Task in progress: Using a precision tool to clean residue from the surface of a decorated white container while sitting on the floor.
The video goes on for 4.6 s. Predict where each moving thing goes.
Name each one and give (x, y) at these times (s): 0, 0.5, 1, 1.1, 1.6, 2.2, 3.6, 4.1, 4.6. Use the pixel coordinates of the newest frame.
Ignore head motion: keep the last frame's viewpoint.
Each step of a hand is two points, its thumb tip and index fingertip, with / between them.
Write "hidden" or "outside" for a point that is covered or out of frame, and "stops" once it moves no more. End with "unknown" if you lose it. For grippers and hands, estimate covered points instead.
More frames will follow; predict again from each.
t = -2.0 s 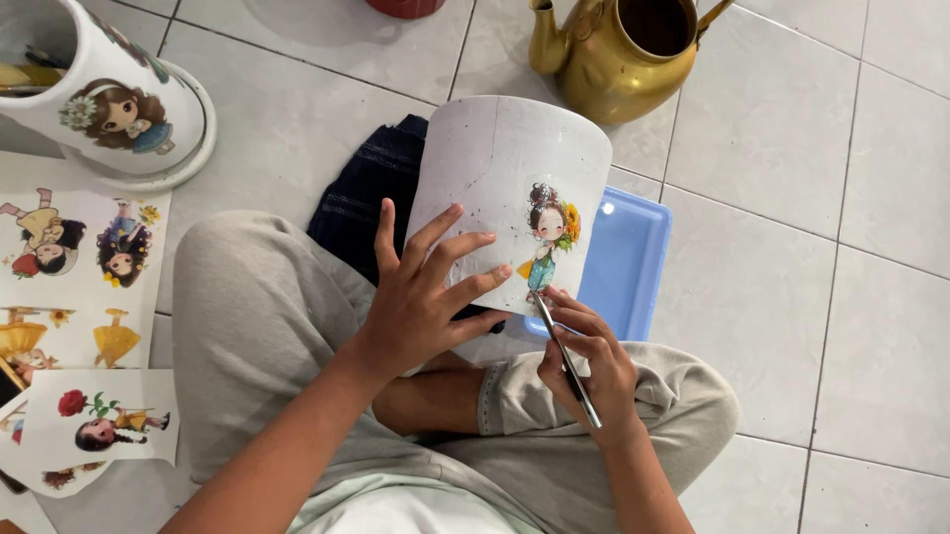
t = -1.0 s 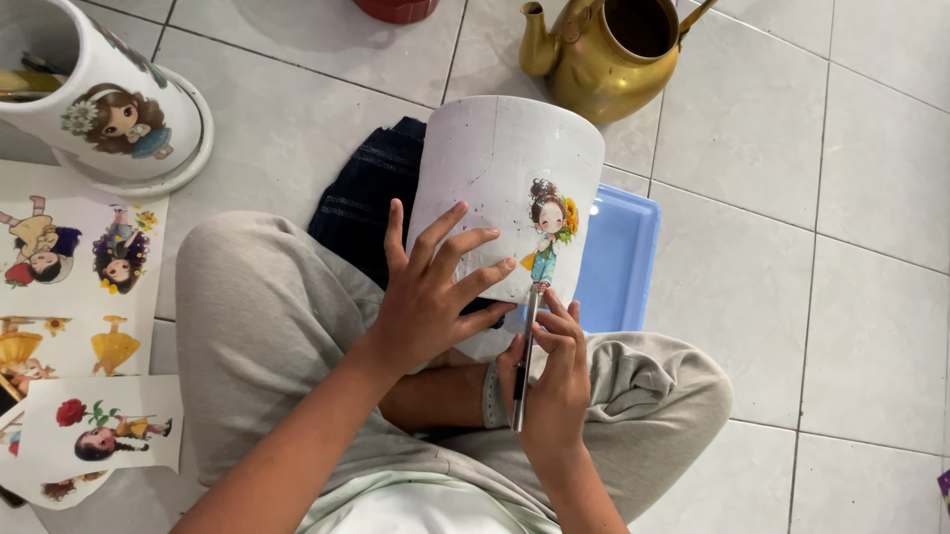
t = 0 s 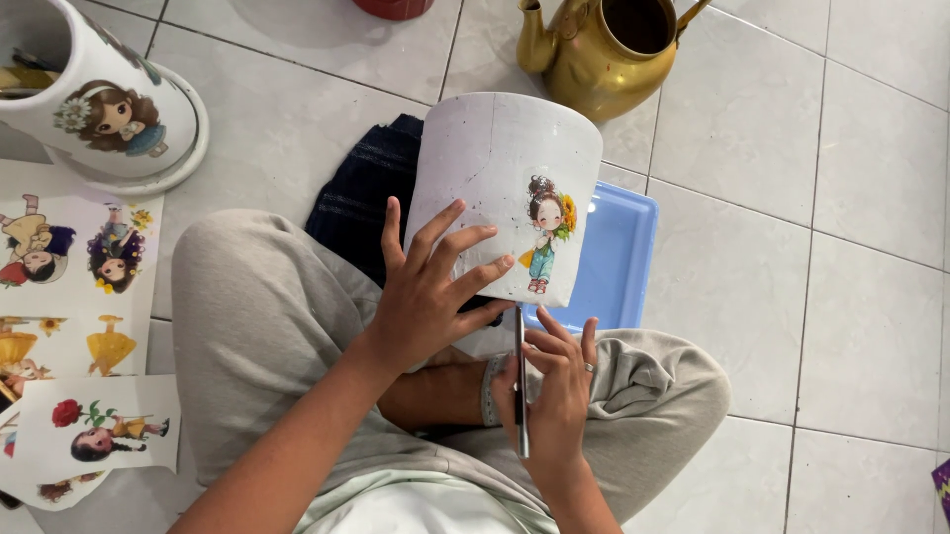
white pot with sunflower girl decal: (503, 196) (502, 195) (504, 194) (505, 195) (506, 191) (507, 189) (521, 217) (521, 209) (521, 222)
slim metal craft knife: (521, 380) (530, 355) (514, 353) (512, 351) (549, 330) (562, 314) (587, 321) (581, 301) (576, 284)
left hand: (519, 298)/(507, 267) (515, 298)/(506, 266) (506, 294)/(509, 260) (506, 293)/(507, 259) (510, 292)/(511, 253) (513, 296)/(514, 228) (526, 325)/(566, 251) (526, 263)/(555, 259) (527, 324)/(550, 259)
right hand: (514, 359)/(520, 357) (522, 336)/(526, 331) (507, 335)/(510, 323) (504, 333)/(506, 320) (538, 311)/(543, 295) (551, 299)/(558, 283) (582, 309)/(588, 288) unknown

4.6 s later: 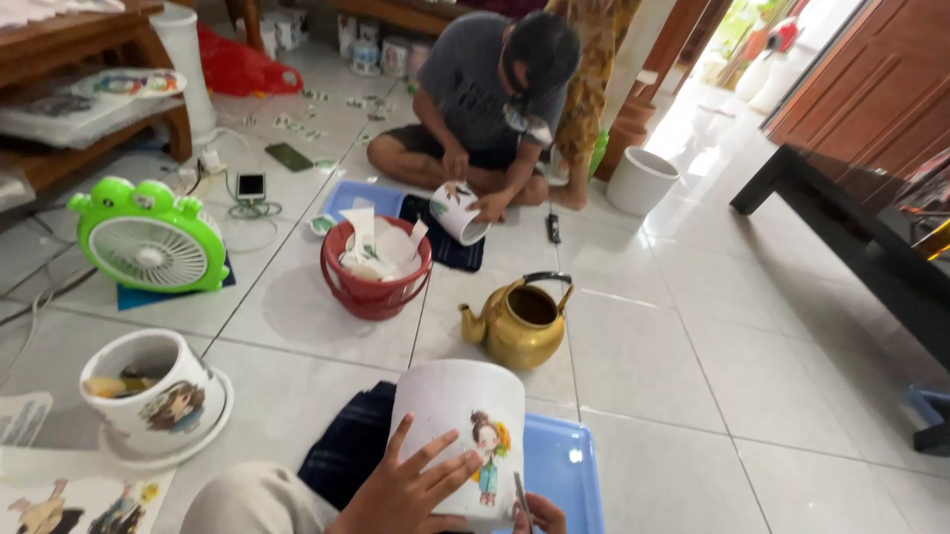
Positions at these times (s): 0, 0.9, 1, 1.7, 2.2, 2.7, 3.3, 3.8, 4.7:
white pot with sunflower girl decal: (457, 439) (460, 423) (463, 422) (462, 419) stops
slim metal craft knife: (522, 501) (538, 517) (539, 516) stops
left hand: (472, 522)/(480, 463) (473, 509)/(476, 431) (474, 507)/(475, 433) (475, 507)/(465, 430) (473, 501)/(474, 443) (473, 504)/(463, 436) (474, 519)/(465, 413) (467, 473)/(463, 393) (470, 440)/(477, 386)
right hand: (517, 506)/(524, 499) (529, 498)/(536, 483) stops

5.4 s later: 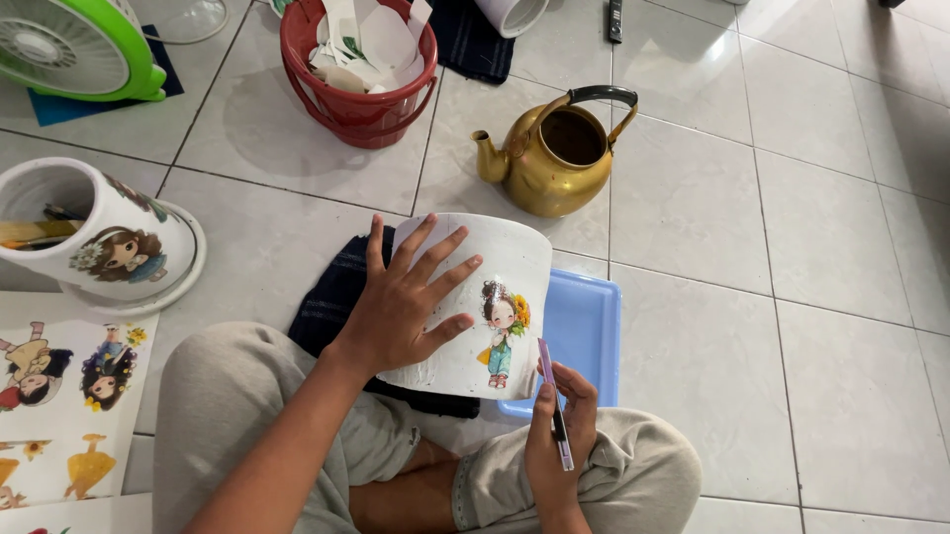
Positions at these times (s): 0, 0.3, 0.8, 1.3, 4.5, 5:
left hand: (477, 321)/(481, 262) (473, 330)/(482, 275) (454, 340)/(463, 299) (453, 337)/(472, 313) outside (357, 54)/outside

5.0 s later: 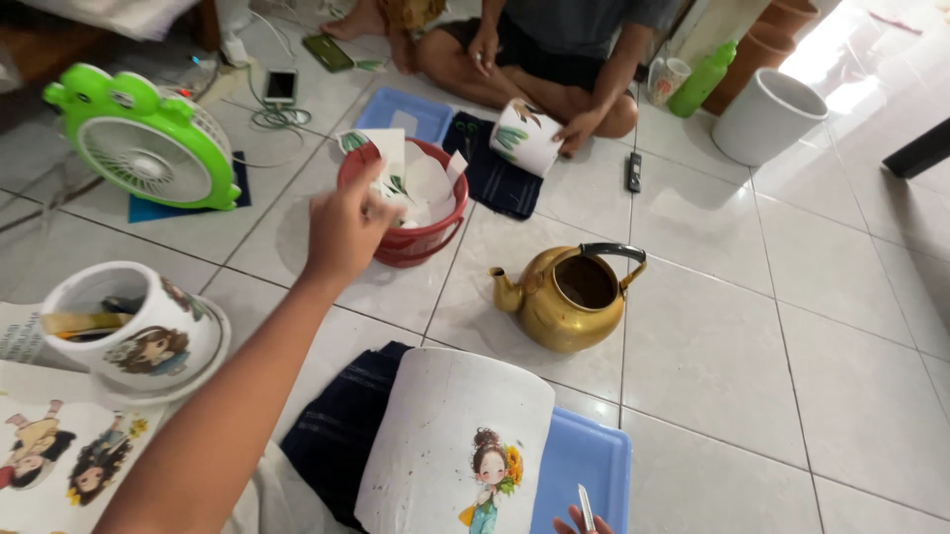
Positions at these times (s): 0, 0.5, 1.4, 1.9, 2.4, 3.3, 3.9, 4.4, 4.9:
white pot with sunflower girl decal: (457, 449) (457, 449) (457, 449) (470, 455) (466, 469) (465, 476) (464, 473) stops
slim metal craft knife: hidden (590, 523) outside (594, 445) (566, 428) (550, 424) (551, 425) (556, 435) (556, 446)
left hand: (400, 210)/(383, 163) (264, 472)/(254, 472) outside/(338, 501) (451, 425)/(463, 377) (485, 424)/(492, 341) (478, 427)/(487, 340) (477, 431)/(487, 331) (476, 432)/(485, 333) (474, 429)/(487, 350)

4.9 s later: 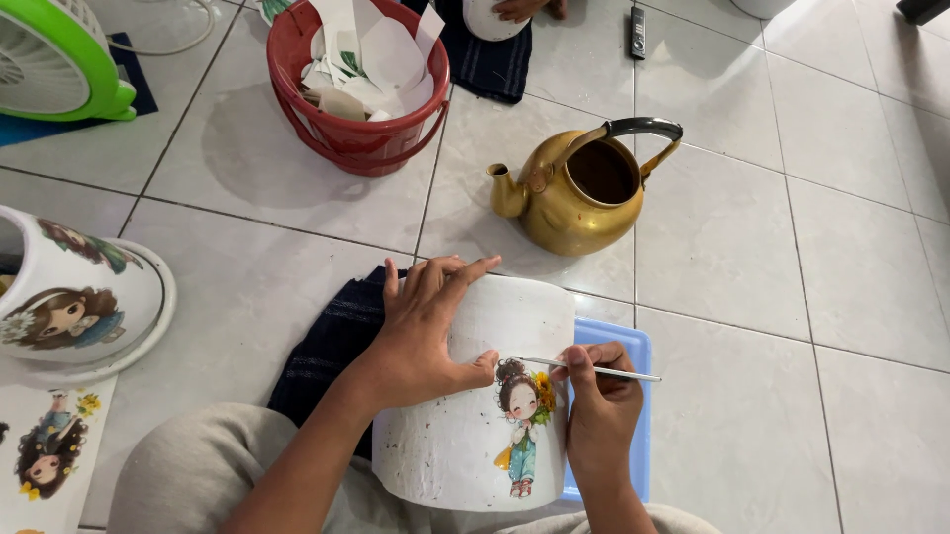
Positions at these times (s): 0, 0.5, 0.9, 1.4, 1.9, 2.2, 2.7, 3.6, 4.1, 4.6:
white pot with sunflower girl decal: (475, 392) (472, 391) (473, 391) (475, 393) (477, 402) (473, 408) (478, 412) (482, 428) (486, 410) (486, 410)
slim metal craft knife: (591, 368) (594, 373) (599, 368) (584, 363) (567, 382) (604, 387) (656, 411) (691, 439) (683, 420) (671, 398)
left hand: (494, 363)/(500, 266) (491, 361)/(498, 274) (490, 358)/(496, 272) (489, 355)/(496, 270) (468, 342)/(493, 285) (489, 404)/(488, 392) (412, 490)/(439, 484) outside (369, 532)/(376, 506) (421, 216)/(386, 228)
right hand: (575, 349)/(579, 366) (582, 354)/(585, 371) (588, 351)/(591, 366) (568, 346)/(577, 359) (540, 367)/(559, 383) (590, 368)/(591, 382) (655, 392)/(645, 409) (698, 428)/(672, 418) (686, 409)/(661, 397) (675, 382)/(645, 378)

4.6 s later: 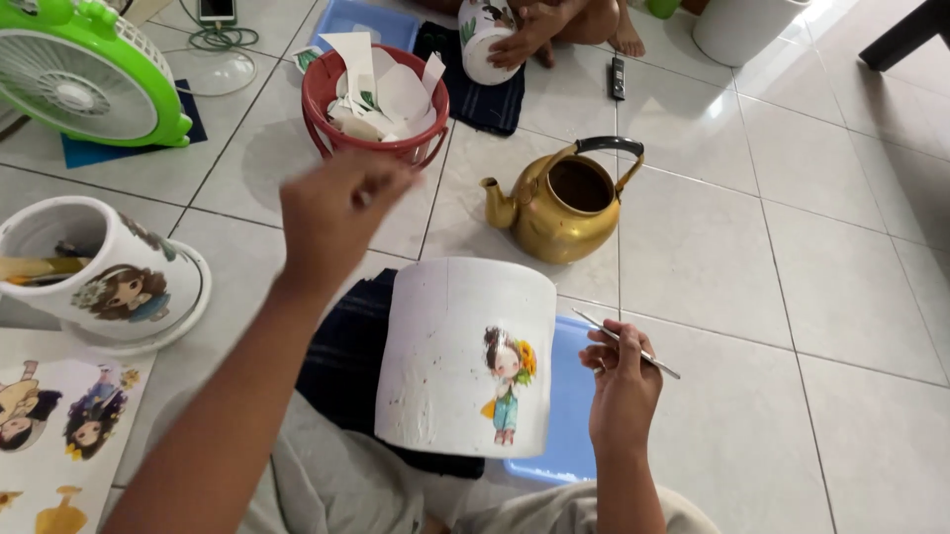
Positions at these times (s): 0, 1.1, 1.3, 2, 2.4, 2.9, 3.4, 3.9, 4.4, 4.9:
slim metal craft knife: (626, 344) (650, 361) (625, 437) (566, 464) (559, 460) (561, 458) (562, 456) (564, 453) stops
left hand: (419, 176)/(395, 184) (492, 388)/(496, 350) (486, 462)/(496, 450) (477, 459)/(487, 454) (472, 452)/(488, 447) (479, 447)/(484, 449) (474, 447)/(478, 448) (469, 442)/(475, 440) (461, 434)/(472, 437) (461, 442)/(480, 440)
right hand: (629, 330)/(605, 329) (638, 347)/(633, 345) (618, 423)/(609, 420) (552, 449)/(548, 461) (548, 446)/(544, 455) (548, 445)/(545, 454) (550, 444)/(552, 451) (553, 440)/(556, 447) (558, 436)/(558, 442) (563, 437)/(561, 445)

